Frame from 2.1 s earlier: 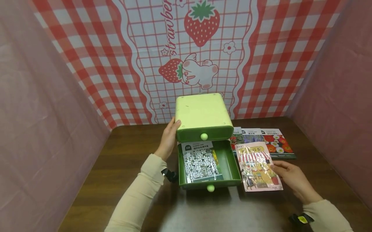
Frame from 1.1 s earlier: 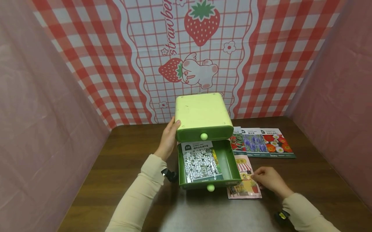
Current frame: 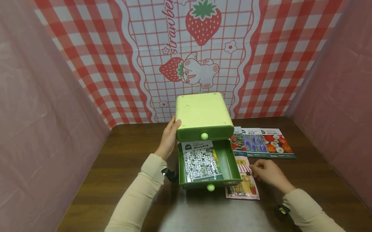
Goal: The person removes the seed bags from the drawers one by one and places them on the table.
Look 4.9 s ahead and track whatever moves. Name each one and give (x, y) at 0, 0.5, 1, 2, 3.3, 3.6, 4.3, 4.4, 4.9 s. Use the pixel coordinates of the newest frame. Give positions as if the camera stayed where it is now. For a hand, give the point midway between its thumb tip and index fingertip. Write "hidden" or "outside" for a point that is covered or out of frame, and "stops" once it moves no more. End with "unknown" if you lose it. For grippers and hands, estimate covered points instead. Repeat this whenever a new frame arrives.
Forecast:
right hand: (254, 169) (241, 149) (214, 154) (207, 161) (205, 158) (208, 151) (213, 154) (212, 156) (214, 163)

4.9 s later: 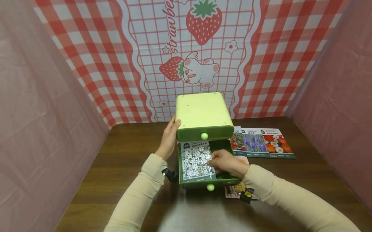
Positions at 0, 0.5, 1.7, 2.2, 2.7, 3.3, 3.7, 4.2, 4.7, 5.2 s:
white flower seed packet: (197, 161) (200, 159) (236, 169) (254, 168) (270, 166) (277, 171) (270, 176) (268, 177) (267, 177) (268, 168)
right hand: (214, 162) (218, 158) (249, 166) (267, 167) (283, 169) (290, 173) (284, 178) (283, 180) (283, 181) (277, 160)

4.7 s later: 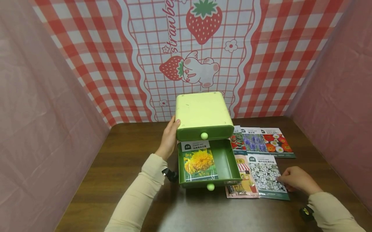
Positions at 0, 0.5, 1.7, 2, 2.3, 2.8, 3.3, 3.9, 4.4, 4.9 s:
white flower seed packet: (267, 177) (268, 167) stops
right hand: (283, 180) (277, 159) (216, 150) (211, 152) (208, 155) (206, 160) (205, 161) (205, 157) (210, 149) (212, 150)

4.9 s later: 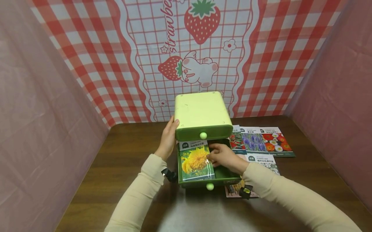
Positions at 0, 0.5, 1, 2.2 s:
yellow flower seed packet: (196, 161) (197, 160) (201, 158) (227, 169)
right hand: (211, 150) (210, 155) (216, 153) (239, 162)

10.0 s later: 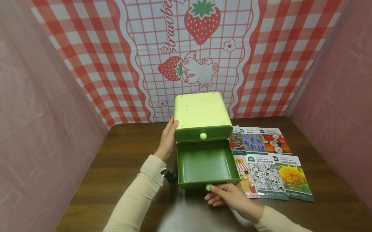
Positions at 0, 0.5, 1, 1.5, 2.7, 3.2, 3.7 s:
green drawer with round knob: (208, 165) (208, 163) (206, 159) (204, 155) (202, 146) stops
right hand: (211, 189) (212, 183) (208, 174) (205, 165) (204, 149) stops

